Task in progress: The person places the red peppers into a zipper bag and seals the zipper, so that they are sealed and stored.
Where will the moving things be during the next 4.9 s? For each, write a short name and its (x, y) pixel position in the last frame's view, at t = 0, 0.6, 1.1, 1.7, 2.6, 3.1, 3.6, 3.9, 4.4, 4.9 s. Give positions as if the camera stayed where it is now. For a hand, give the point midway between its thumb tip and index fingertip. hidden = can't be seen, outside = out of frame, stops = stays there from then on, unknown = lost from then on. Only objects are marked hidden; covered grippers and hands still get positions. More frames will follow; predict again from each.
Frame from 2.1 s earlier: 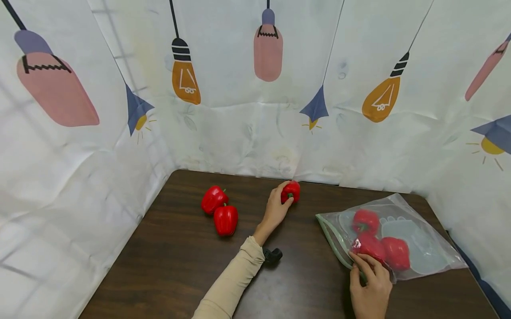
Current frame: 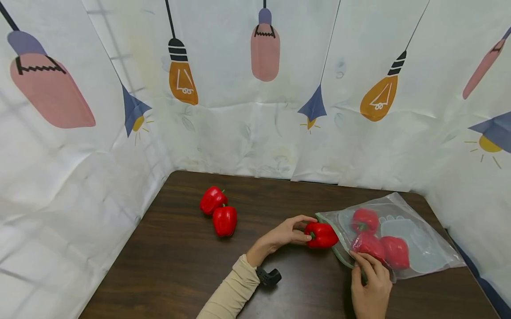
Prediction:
red bell pepper: (322, 236) (329, 234) (332, 234) (336, 235) (342, 235) (345, 229) (346, 224) stops
left hand: (308, 233) (314, 234) (317, 236) (321, 240) (326, 246) (328, 249) (330, 251) (334, 250) (332, 253) (330, 255)

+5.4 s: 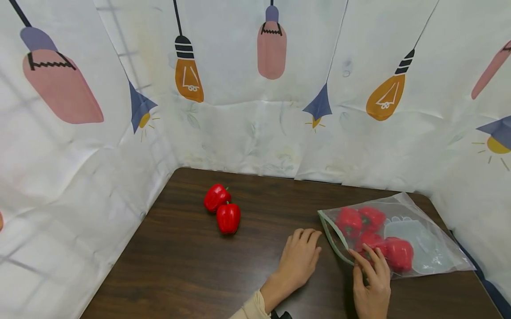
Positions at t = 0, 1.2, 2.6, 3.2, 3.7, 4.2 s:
red bell pepper: (228, 218) (228, 218) (235, 214) (247, 215) (269, 222) (294, 232)
left hand: (314, 243) (241, 205) (232, 210) (234, 207) (256, 213) (281, 222)

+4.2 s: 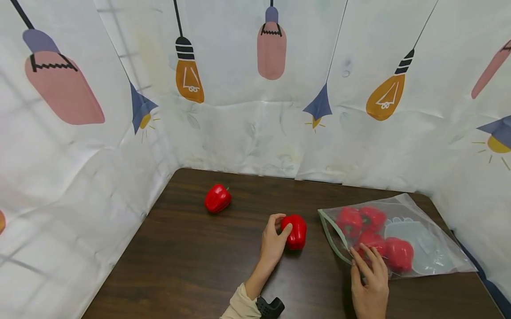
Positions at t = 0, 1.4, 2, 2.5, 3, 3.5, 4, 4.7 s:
red bell pepper: (294, 232) (338, 245) (348, 249) (354, 249) (357, 248) (365, 246) (378, 252) (387, 253)
left hand: (281, 222) (326, 236) (334, 248) (340, 252) (345, 253) (352, 251) (360, 251) (358, 260)

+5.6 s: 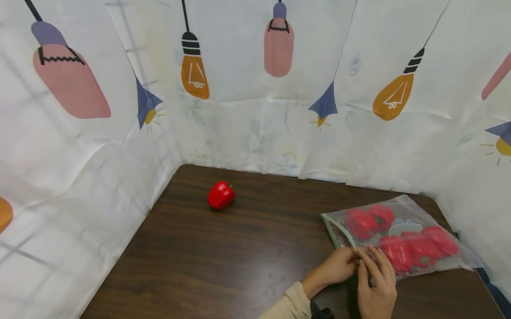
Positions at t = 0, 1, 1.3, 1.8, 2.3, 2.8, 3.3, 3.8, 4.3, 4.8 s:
red bell pepper: (221, 195) (221, 195) (221, 195) (221, 195) (221, 195) (221, 195) (221, 195) (223, 193) (224, 194) (239, 197)
left hand: (358, 262) (332, 237) (320, 225) (287, 205) (258, 193) (236, 187) (222, 189) (218, 191) (217, 191) (227, 192)

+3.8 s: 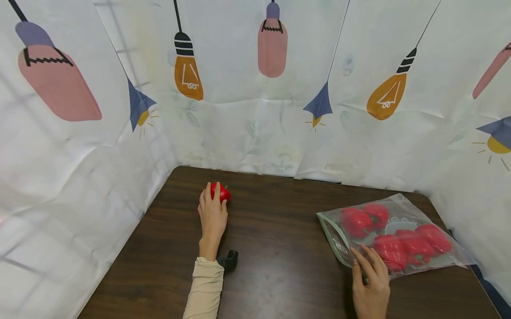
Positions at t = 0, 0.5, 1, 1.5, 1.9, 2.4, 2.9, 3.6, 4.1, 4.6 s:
red bell pepper: (218, 195) (219, 196) (234, 198) (254, 205) (276, 217) (298, 228) (307, 233) (330, 244) (336, 239) (339, 234)
left hand: (214, 192) (213, 192) (222, 193) (240, 197) (263, 208) (288, 219) (298, 225) (320, 236) (324, 231) (325, 231)

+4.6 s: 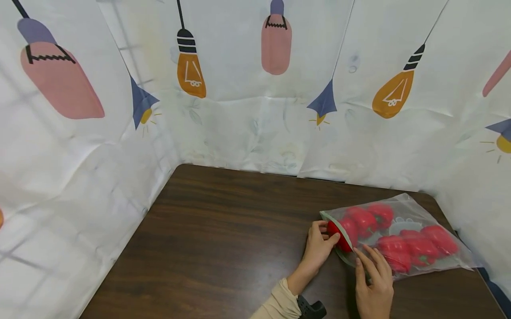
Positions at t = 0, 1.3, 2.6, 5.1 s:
red bell pepper: (343, 234) (362, 230) stops
left hand: (328, 231) (343, 241) (335, 247) (352, 282)

